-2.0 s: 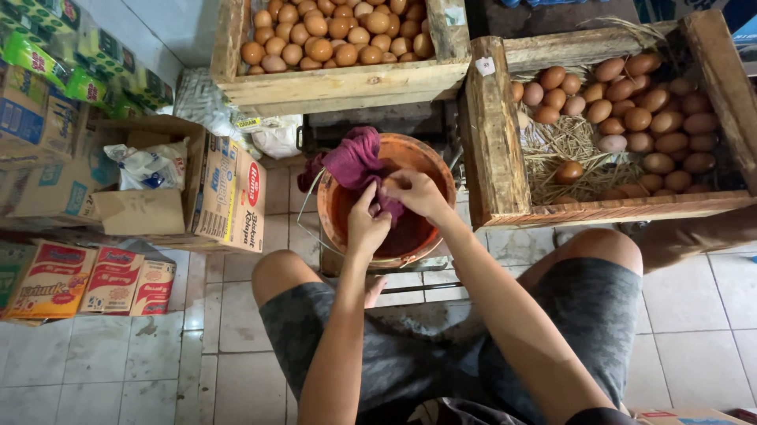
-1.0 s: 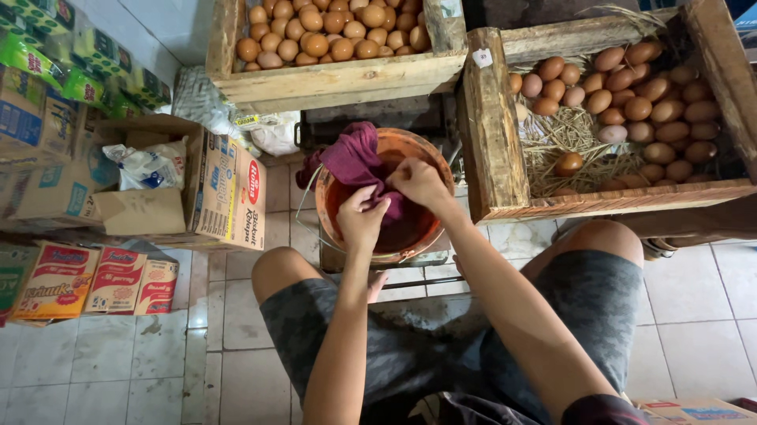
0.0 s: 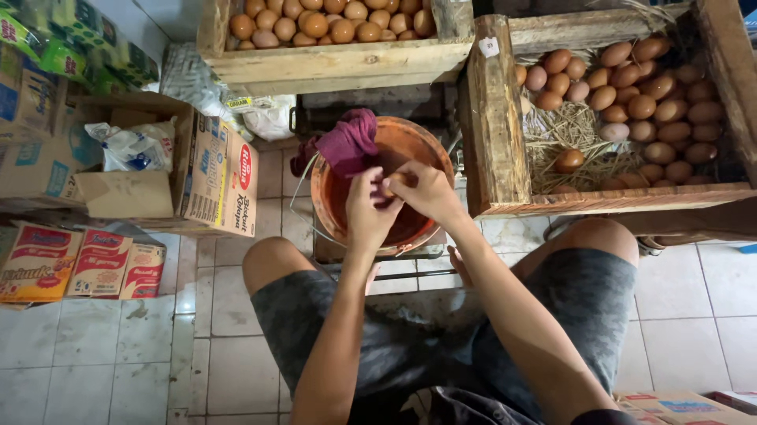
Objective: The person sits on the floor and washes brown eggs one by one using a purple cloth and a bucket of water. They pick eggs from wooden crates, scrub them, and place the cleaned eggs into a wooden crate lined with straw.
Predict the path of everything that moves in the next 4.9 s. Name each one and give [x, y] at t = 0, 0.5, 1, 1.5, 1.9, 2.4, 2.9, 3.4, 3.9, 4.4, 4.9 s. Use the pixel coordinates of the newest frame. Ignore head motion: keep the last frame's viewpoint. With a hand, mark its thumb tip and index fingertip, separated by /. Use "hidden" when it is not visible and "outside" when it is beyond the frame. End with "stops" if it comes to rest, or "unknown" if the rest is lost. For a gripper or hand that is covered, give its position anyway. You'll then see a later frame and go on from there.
brown egg: [396, 182] [401, 172] [406, 181] [399, 186] [396, 187] [380, 154] [317, 48] [278, 27] [281, 39] [279, 24] hidden
left hand: [402, 198]/[381, 169] [390, 192]/[380, 174] [387, 220]/[383, 185] [406, 211]/[398, 171] [401, 204]/[394, 173] [389, 171]/[383, 140] [324, 66]/[319, 31] [283, 43]/[278, 16] [286, 52]/[283, 33] [303, 26]/[286, 4] [354, 127]/[347, 110]
right hand: [389, 186]/[394, 176] [394, 182]/[402, 160] [400, 192]/[404, 166] [394, 200]/[398, 176] [394, 198]/[397, 174] [377, 160]/[377, 138] [318, 58]/[320, 35] [288, 32]/[287, 19] [290, 43]/[289, 34] [308, 18]/[312, 8] [387, 119]/[383, 99]

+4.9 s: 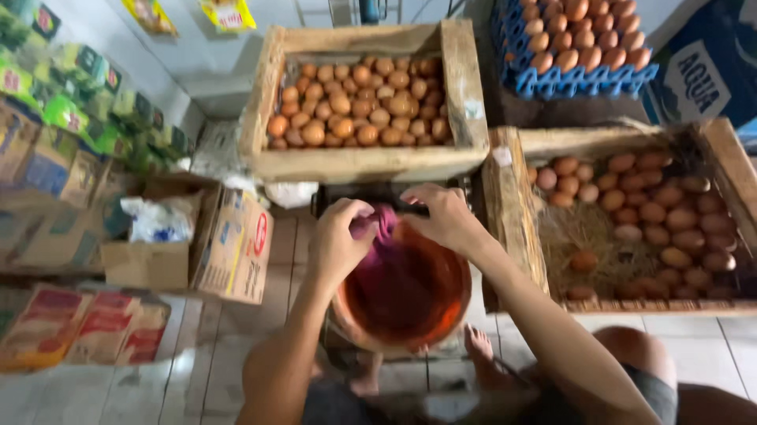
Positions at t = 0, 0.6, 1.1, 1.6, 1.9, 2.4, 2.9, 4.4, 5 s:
left hand: [377, 226]/[371, 212] [391, 288]/[379, 280] [378, 268]/[386, 263] [381, 265]/[384, 256] [382, 264]/[386, 249] [387, 265]/[389, 247] [384, 264]/[386, 247] [390, 286]/[374, 271] [398, 287]/[392, 264]
right hand: [408, 219]/[404, 201] [392, 305]/[387, 302] [390, 316]/[389, 307] [395, 314]/[391, 298] [437, 310]/[430, 290] [379, 303]/[376, 278] [382, 307]/[386, 277] [397, 284]/[396, 265] [398, 276]/[402, 273]

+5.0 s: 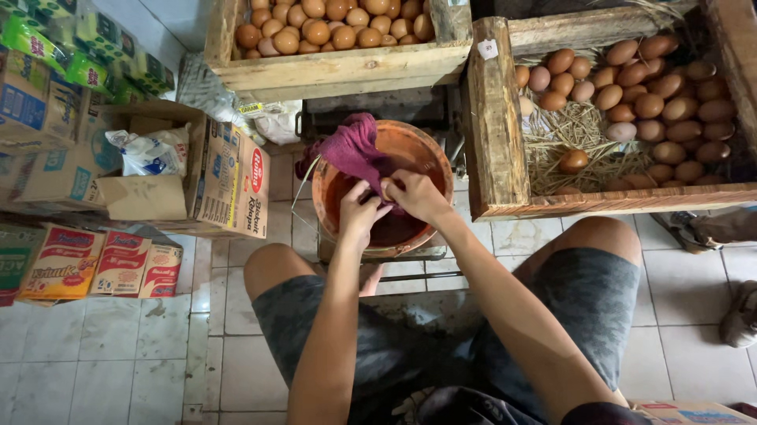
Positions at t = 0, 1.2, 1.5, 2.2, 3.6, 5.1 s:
brown egg: [392, 188] [388, 177] [387, 174] [388, 179] [376, 184] [366, 188]
left hand: [383, 196]/[378, 175] [390, 190]/[378, 173] [383, 186]/[376, 174] [382, 185]/[375, 175] [389, 183]/[375, 175] [376, 181]/[369, 173]
right hand: [383, 185]/[388, 184] [386, 181]/[386, 168] [384, 176]/[385, 158] [387, 188]/[385, 169] [377, 203]/[375, 177] [381, 190]/[379, 170]

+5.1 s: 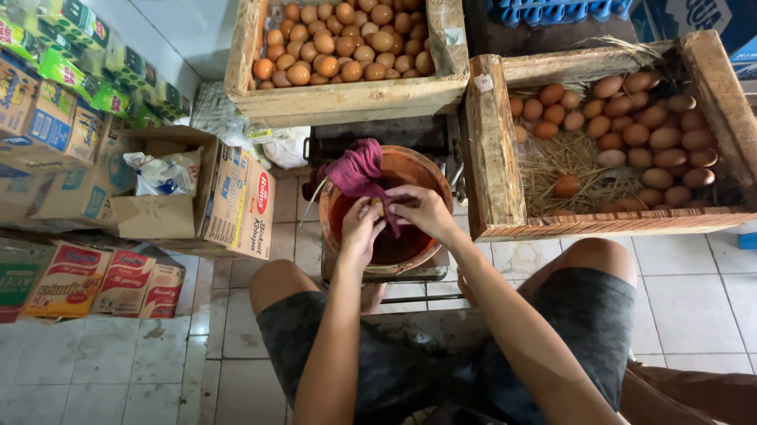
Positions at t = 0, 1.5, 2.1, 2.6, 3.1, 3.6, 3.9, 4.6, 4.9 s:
left hand: [381, 202]/[374, 195] [383, 202]/[376, 194] [372, 196]/[371, 188] [389, 203]/[380, 194] [396, 206]/[385, 196] [387, 197]/[379, 194] [389, 199]/[379, 193] [388, 197]/[379, 193] [394, 201]/[386, 193]
right hand: [386, 210]/[385, 191] [390, 204]/[390, 193] [398, 195]/[397, 186] stops

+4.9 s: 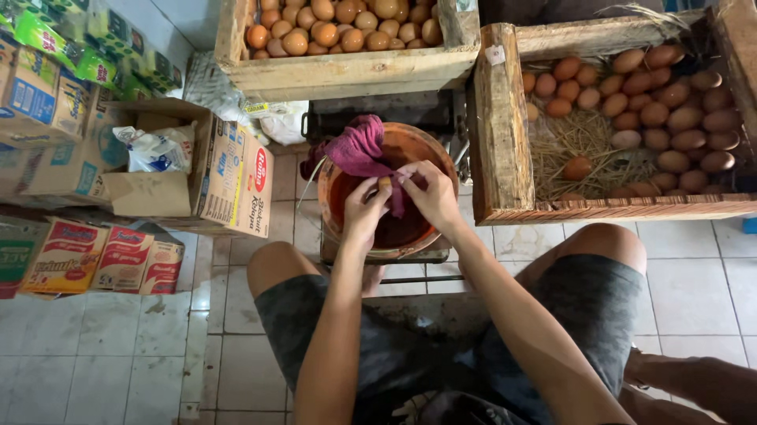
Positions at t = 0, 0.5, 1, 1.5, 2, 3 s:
purple cloth: [358, 150] [357, 151] [358, 152] [358, 151] [357, 149] [313, 137]
brown egg: [382, 185] [376, 188] [379, 186] [383, 185] [381, 198] [375, 111]
left hand: [396, 183]/[388, 174] [388, 183]/[381, 175] [389, 181]/[380, 173] [393, 185]/[379, 176] [397, 196]/[386, 189] [382, 125]/[368, 98]
right hand: [400, 180]/[400, 171] [397, 185]/[396, 176] [399, 183]/[398, 173] [402, 181]/[400, 173] [395, 205]/[381, 181] [376, 127]/[373, 92]

